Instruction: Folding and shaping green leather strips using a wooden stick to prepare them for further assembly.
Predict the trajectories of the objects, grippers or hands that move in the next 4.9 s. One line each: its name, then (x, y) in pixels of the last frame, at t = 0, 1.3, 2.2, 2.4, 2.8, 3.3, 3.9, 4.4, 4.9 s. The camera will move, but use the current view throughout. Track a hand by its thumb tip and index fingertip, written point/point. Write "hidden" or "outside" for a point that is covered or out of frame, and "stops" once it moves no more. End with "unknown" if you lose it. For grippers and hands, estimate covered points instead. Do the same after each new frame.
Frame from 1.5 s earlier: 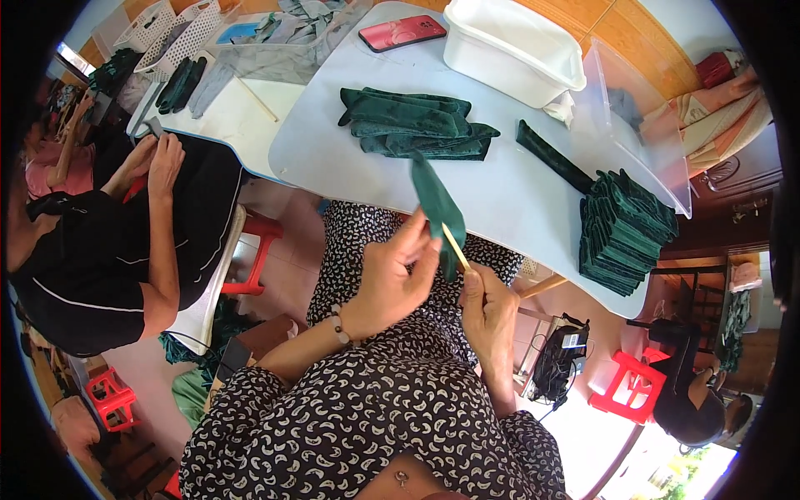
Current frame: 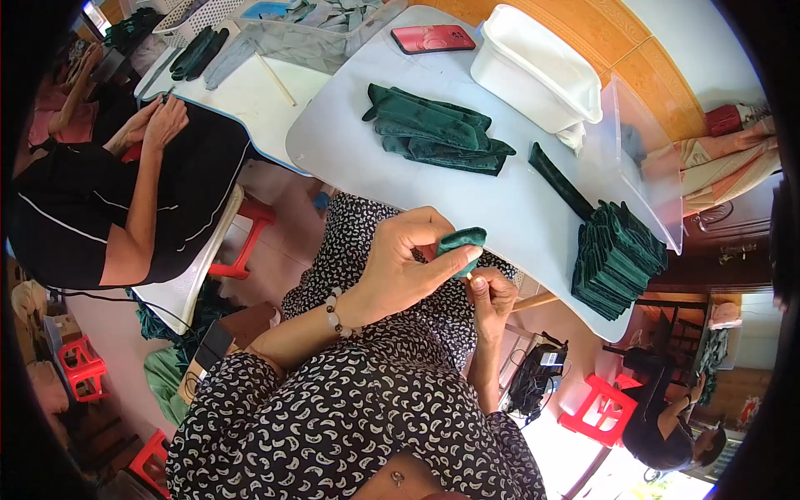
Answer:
green velvet strip: (460, 246) (442, 249) (429, 270) (434, 269) (442, 236) (449, 254) (438, 246) (441, 259) (426, 239)
wooden stick: (470, 275) (463, 277) (448, 288) (451, 286) (455, 265) (454, 279) (445, 276) (450, 281) (433, 274)
left hand: (468, 255)/(467, 247) (443, 231)/(451, 219) (428, 242)/(438, 246) (434, 247)/(448, 246) (416, 221)/(419, 198) (444, 259)/(448, 246) (443, 253)/(445, 238) (441, 261)/(444, 258) (426, 236)/(435, 234)
right hand: (479, 277)/(468, 281) (473, 280)/(463, 285) (458, 287)/(441, 294) (456, 283)/(442, 289) (461, 273)/(452, 277) (457, 280)/(452, 286) (453, 279)/(442, 286) (453, 281)/(447, 293) (440, 276)/(429, 288)

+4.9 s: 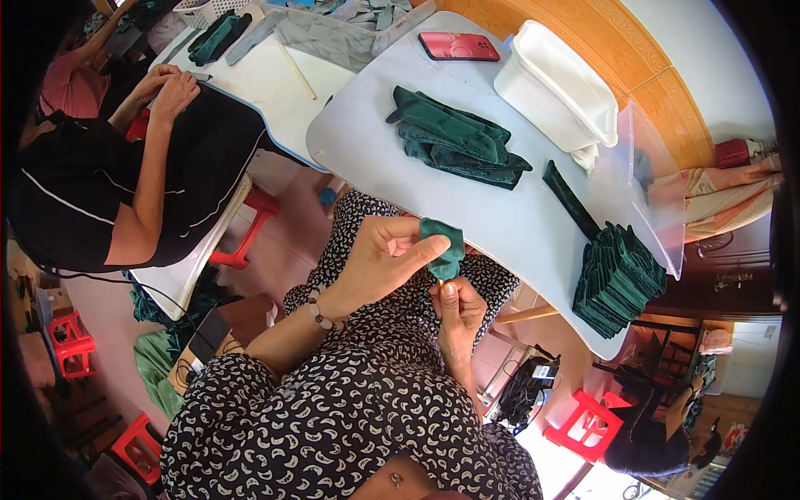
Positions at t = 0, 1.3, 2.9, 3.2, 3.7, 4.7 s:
green velvet strip: (442, 247) (443, 247) (447, 263) (452, 264) (436, 263) (427, 270)
left hand: (443, 245)/(451, 243) (423, 233)/(433, 194) (452, 246)/(458, 234) (458, 255)/(459, 247) (446, 238)/(456, 226) (438, 244)/(450, 236)
right hand: (449, 284)/(436, 295) (456, 285)/(440, 293) (458, 289)/(433, 305) (457, 290)/(433, 302) (453, 291)/(428, 308) (445, 288)/(423, 306)

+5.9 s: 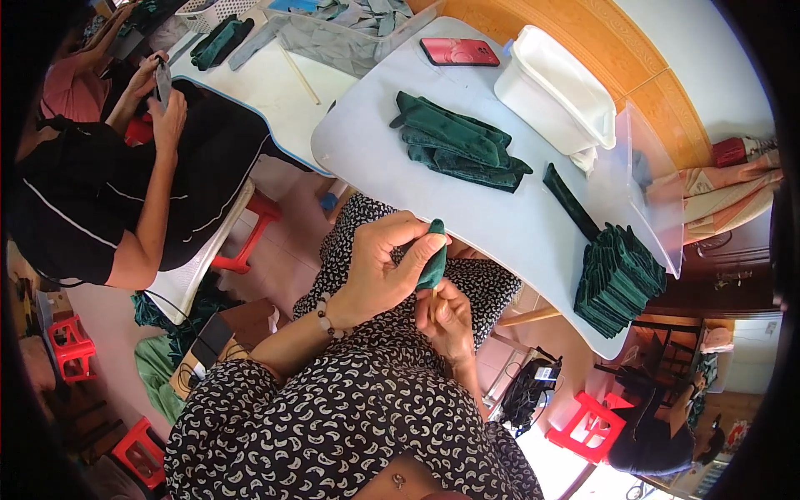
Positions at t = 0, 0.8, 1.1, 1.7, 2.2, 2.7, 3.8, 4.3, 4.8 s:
green velvet strip: (432, 259) (448, 271) (442, 275) (438, 280) (432, 301) (433, 259) (457, 279) (448, 281) (464, 280)
wooden stick: (435, 291) (447, 300) (446, 302) (446, 301) (437, 323) (450, 285) (510, 237) (484, 255) (532, 245)
left hand: (441, 240)/(440, 239) (459, 261)/(463, 255) (462, 280)/(465, 262) (456, 274)/(460, 265) (456, 280)/(455, 277) (436, 241)/(437, 240) (465, 277)/(466, 254) (456, 274)/(450, 272) (463, 287)/(468, 275)
right hand: (442, 297)/(423, 295) (440, 309)/(436, 303) (440, 309)/(441, 304) (443, 305)/(433, 302) (441, 316)/(419, 329) (449, 293)/(433, 297) (467, 278)/(466, 270) (451, 290)/(454, 282) (482, 289)/(482, 264)

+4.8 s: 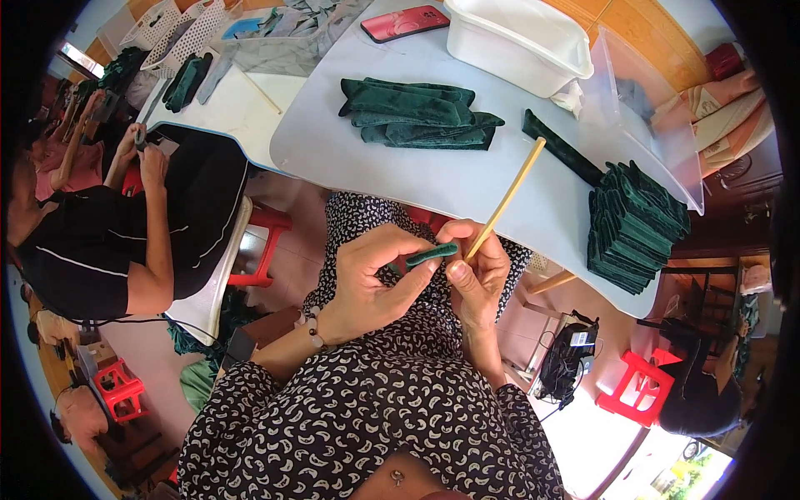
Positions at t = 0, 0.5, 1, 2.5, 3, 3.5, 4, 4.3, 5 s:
green velvet strip: (431, 255) (445, 269) (443, 272) (451, 268) (429, 252) (404, 222) (395, 221) (391, 224) (391, 229)
wooden stick: (504, 201) (538, 207) (539, 251) (530, 230) (518, 237) (440, 323) (455, 261) (449, 260) (445, 269)
left hand: (432, 262)/(434, 249) (443, 277)/(445, 264) (439, 277)/(436, 265) (443, 278)/(445, 261) (396, 243)/(441, 284) (398, 226)/(416, 214) stops
right hand: (451, 262)/(451, 233) (487, 240)/(464, 255) (455, 284)/(457, 254) (459, 272)/(459, 253) (444, 263)/(444, 249) (433, 322)/(429, 294) (479, 284)/(471, 275) (482, 283)/(475, 277) (477, 292)/(474, 284)

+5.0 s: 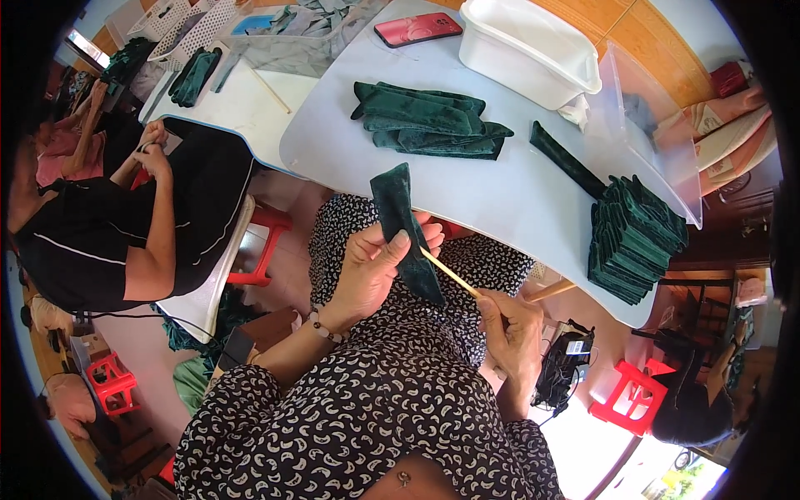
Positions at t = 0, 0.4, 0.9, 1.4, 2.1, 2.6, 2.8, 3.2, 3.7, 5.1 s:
green velvet strip: (404, 234) (444, 242) (439, 258) (422, 250) (413, 245) (399, 259) (397, 259) (391, 268) (396, 263) (393, 235)
wooden stick: (452, 275) (465, 269) (457, 286) (439, 287) (447, 276) (438, 285) (436, 284) (429, 295) (429, 290) (500, 242)
left hand: (406, 234)/(426, 216) (442, 269)/(451, 241) (438, 260)/(439, 240) (437, 251)/(423, 249) (394, 241)/(399, 231) (391, 237)/(404, 225) (395, 237)/(405, 225) (387, 246)/(401, 238) (398, 245)/(409, 235) (382, 227)/(375, 202)
right hand: (483, 299)/(481, 291) (471, 272)/(470, 279) (462, 282)/(457, 289) (449, 273)/(439, 287) (456, 272)/(446, 278) (447, 287)/(440, 290) (444, 284)/(437, 290) (441, 290)/(432, 295) (441, 279)/(428, 292) (499, 279)/(491, 283)

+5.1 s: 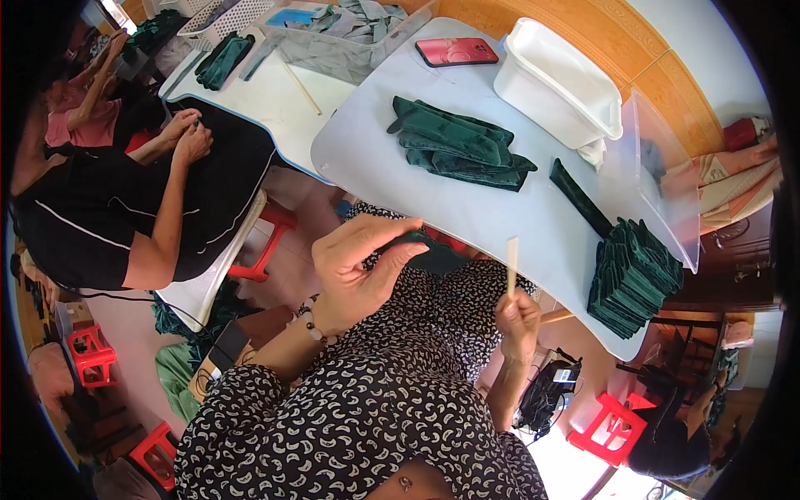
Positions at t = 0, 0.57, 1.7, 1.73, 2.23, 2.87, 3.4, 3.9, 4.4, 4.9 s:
green velvet strip: (431, 254) (456, 280) (547, 255) (548, 255) (552, 251) (546, 252) (546, 254) (546, 254) (549, 255) (539, 263)
wooden stick: (511, 267) (503, 217) (605, 260) (602, 259) (575, 247) (563, 252) (559, 216) (606, 226) (556, 252) (570, 266)
green velvet strip: (580, 197) (580, 197) (580, 197) (580, 197) (580, 197) (580, 197) (580, 197) (584, 202) (567, 213) (567, 211)
left hand: (415, 244)/(412, 219) (459, 277)/(478, 234) (516, 227)/(514, 221) (517, 229)/(515, 223) (492, 246)/(499, 232) (473, 216)/(487, 207) (467, 239)/(482, 229) (555, 225)/(573, 205) (540, 238)/(553, 211) (484, 261)/(501, 240)
right hand: (508, 302)/(498, 304) (466, 273)/(474, 264) (584, 275)/(586, 273) (582, 276)/(584, 274) (570, 279)/(582, 268) (564, 284)/(578, 269) (572, 253)/(572, 237) (604, 267)/(611, 252) (547, 295)/(572, 272) (565, 293)/(574, 287)

